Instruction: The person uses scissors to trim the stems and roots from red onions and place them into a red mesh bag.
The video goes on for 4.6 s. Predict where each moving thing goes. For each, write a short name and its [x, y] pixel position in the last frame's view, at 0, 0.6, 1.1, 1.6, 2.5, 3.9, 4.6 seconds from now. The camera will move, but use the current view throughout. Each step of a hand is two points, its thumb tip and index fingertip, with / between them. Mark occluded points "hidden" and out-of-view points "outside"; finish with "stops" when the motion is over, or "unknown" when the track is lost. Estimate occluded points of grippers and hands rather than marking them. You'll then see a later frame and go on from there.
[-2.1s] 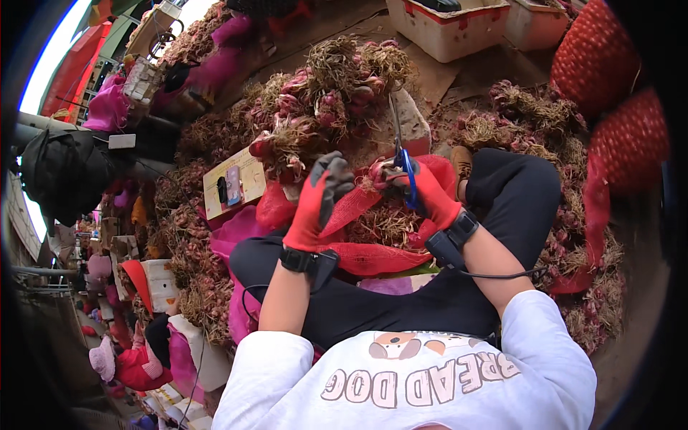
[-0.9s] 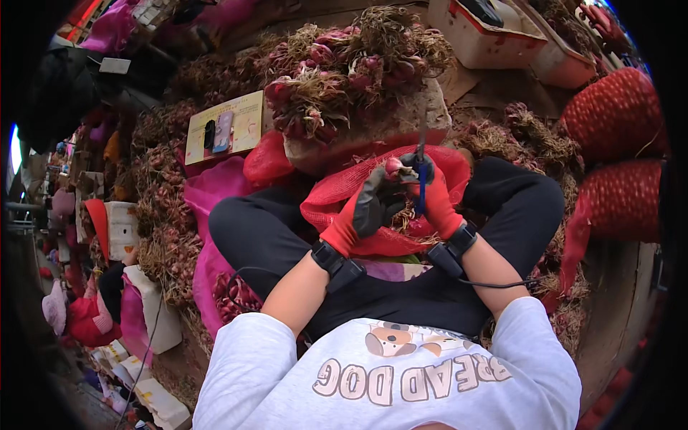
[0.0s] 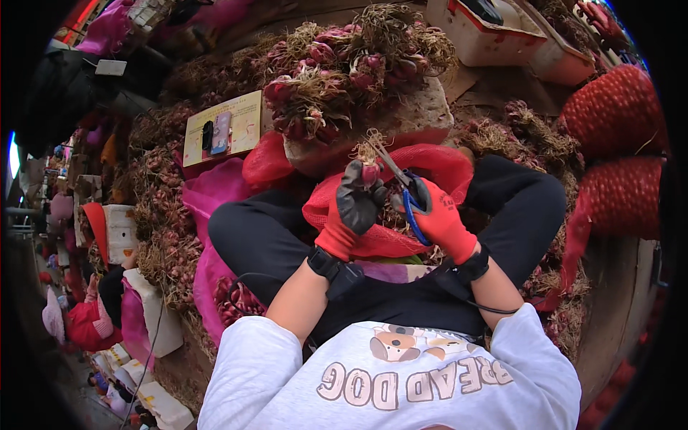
blue-handled scissors: [403, 182] [411, 193] [416, 208] [421, 214] [446, 218] [420, 196] [423, 205]
small red onion cluster: [370, 170] [374, 168] [375, 177] [390, 188] [348, 144] [378, 174] [390, 180]
left hand: [350, 170]/[362, 167] [374, 183]/[368, 154] [378, 198]/[377, 173] [391, 205]/[392, 177] [357, 145]/[357, 144] [362, 180]/[370, 164] [378, 179]/[382, 164]
right hand: [398, 204]/[408, 180] [408, 219]/[421, 196] [416, 222]/[424, 217] [414, 230]/[428, 220] [454, 225]/[462, 219] [412, 226]/[431, 203] [421, 225]/[428, 222]

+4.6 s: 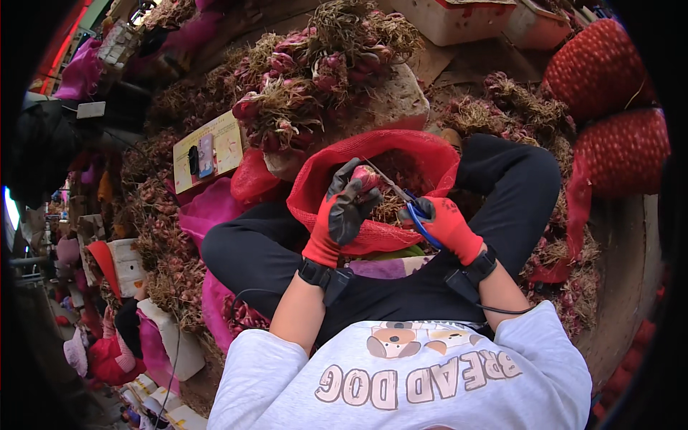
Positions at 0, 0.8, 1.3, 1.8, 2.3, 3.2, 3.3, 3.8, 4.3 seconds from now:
blue-handled scissors: [404, 198] [413, 191] [409, 198] [403, 194] [405, 197] [407, 166] [412, 159] [414, 163] [415, 174]
small red onion cluster: [365, 178] [355, 177] [361, 185] [357, 177] [359, 181] [384, 183] [387, 181] [393, 186] [402, 187]
left hand: [352, 180]/[355, 164] [336, 173]/[351, 159] [342, 174]/[369, 172] [334, 174]/[359, 171] [337, 177]/[361, 168] [373, 203]/[382, 193] [374, 193]/[385, 192] [373, 190]/[376, 186] [395, 206]/[382, 168]
right hand: [404, 219]/[414, 214] [408, 216]/[419, 207] [405, 218]/[414, 209] [401, 217]/[414, 196] [403, 221]/[412, 208] [390, 194]/[387, 166] [396, 196]/[385, 167] [409, 178]/[394, 175] [410, 173]/[402, 182]

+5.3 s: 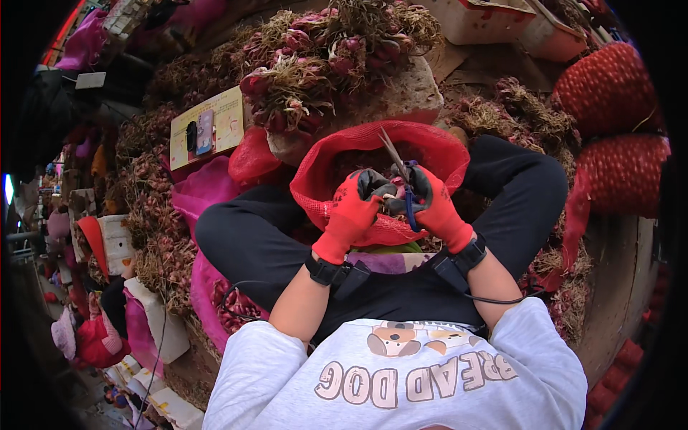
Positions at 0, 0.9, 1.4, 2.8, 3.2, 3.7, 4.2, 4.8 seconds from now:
blue-handled scissors: [404, 175] [403, 174] [393, 181] [415, 166] [398, 175] [438, 152] [401, 181] [436, 155]
small red onion cluster: [393, 188] [395, 186] [380, 192] [398, 189] [388, 190] [412, 168] [389, 185] [403, 168]
left hand: [381, 198]/[381, 186] [383, 201]/[383, 183] [382, 200]/[376, 185] [390, 210]/[386, 194] [388, 211]/[385, 198] [395, 225]/[391, 215] [375, 188]/[376, 180] [379, 175]/[387, 164]
right hand: [392, 205]/[395, 171] [396, 196]/[397, 176] [396, 194]/[397, 172] [406, 186]/[402, 175] [389, 196]/[391, 180] [428, 165]/[415, 158] [395, 201]/[395, 179] [419, 173]/[411, 166]

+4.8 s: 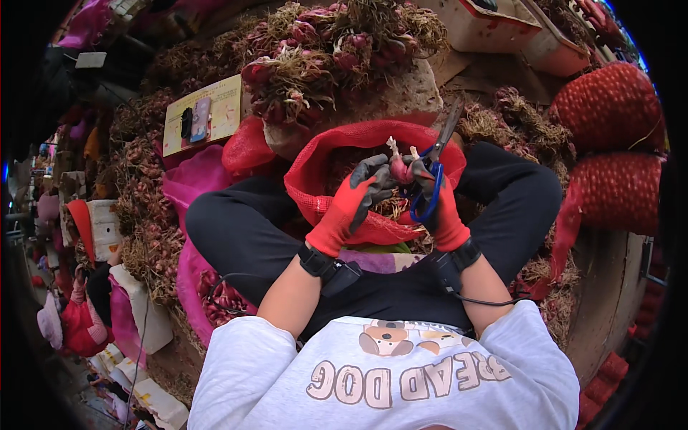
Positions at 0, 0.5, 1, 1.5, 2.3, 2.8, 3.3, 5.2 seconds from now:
blue-handled scissors: [435, 157] [421, 166] [395, 186] [425, 165] [436, 159] [434, 166] [437, 161] [413, 173]
small red onion cluster: [401, 168] [392, 177] [379, 193] [398, 179] [399, 173] [391, 173] [398, 184] [363, 155]
left hand: [377, 173]/[385, 162] [391, 204]/[387, 182] [369, 185]/[366, 174] [392, 200]/[393, 182] [395, 183]/[400, 161] [381, 180]/[390, 153] [391, 187]/[403, 174] [346, 151]/[363, 137]
right hand: [417, 174]/[409, 166] [405, 185]/[402, 175] [381, 208]/[381, 197] [409, 181]/[405, 174] [411, 177]/[410, 164] [405, 181]/[411, 164] [413, 177]/[417, 166] [409, 194]/[406, 183]

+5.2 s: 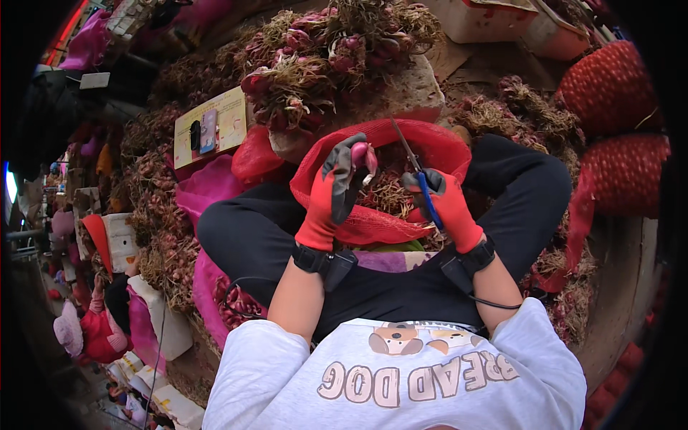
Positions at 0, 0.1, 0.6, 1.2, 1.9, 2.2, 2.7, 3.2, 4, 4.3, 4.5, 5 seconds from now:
blue-handled scissors: [416, 170] [420, 154] [428, 152] [406, 160] [405, 180] [396, 190] [401, 188] [406, 172] [424, 143] [416, 158] [400, 192] [433, 155]
small red onion cluster: [363, 156] [379, 162] [402, 178] [388, 178] [347, 149] [335, 146] [341, 149] [355, 151] [385, 178] [375, 175] [382, 195] [400, 187]
left hand: [345, 153]/[362, 138] [367, 159]/[374, 145] [389, 173]/[401, 162] [376, 170]/[390, 160] [337, 156]/[338, 140] [323, 152]/[324, 135] [327, 157]/[328, 141] [345, 160]/[344, 141] [377, 183]/[386, 156] [377, 184]/[369, 141] [388, 207]/[394, 165] [382, 172]/[398, 169]
right hand: [413, 191]/[410, 180] [409, 179]/[406, 165] [416, 167]/[416, 157] [396, 181]/[401, 165] [408, 206]/[407, 201] [407, 210]/[407, 203] [407, 205]/[409, 196] [405, 196]/[404, 193] [420, 164]/[425, 154] [408, 186]/[411, 159] [402, 215]/[397, 188] [410, 179]/[412, 164]

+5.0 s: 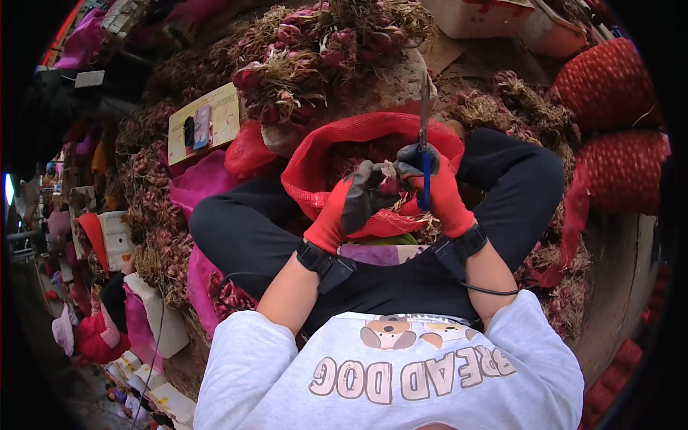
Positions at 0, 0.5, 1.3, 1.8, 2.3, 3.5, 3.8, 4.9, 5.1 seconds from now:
blue-handled scissors: [424, 147] [420, 149] [404, 143] [405, 154] [361, 141] [382, 129] [381, 132] [407, 120] [382, 144]
small red onion cluster: [390, 180] [386, 171] [379, 161] [349, 152] [362, 164] [349, 147] [355, 151] [182, 226] [220, 285]
left hand: [373, 165]/[389, 162] [388, 181]/[392, 169] [372, 167]/[382, 156] [333, 146]/[345, 145] [355, 163]/[360, 152] [354, 161]/[354, 154] [350, 160]/[354, 160] [187, 235]/[184, 224] [224, 292]/[218, 288]
right hand: [401, 172]/[403, 157] [400, 173]/[403, 161] [390, 172]/[395, 154] [403, 173]/[416, 157] [366, 168]/[362, 141] [371, 155]/[377, 145] [369, 156]/[374, 150] [400, 138]/[394, 130] [389, 159]/[392, 146]

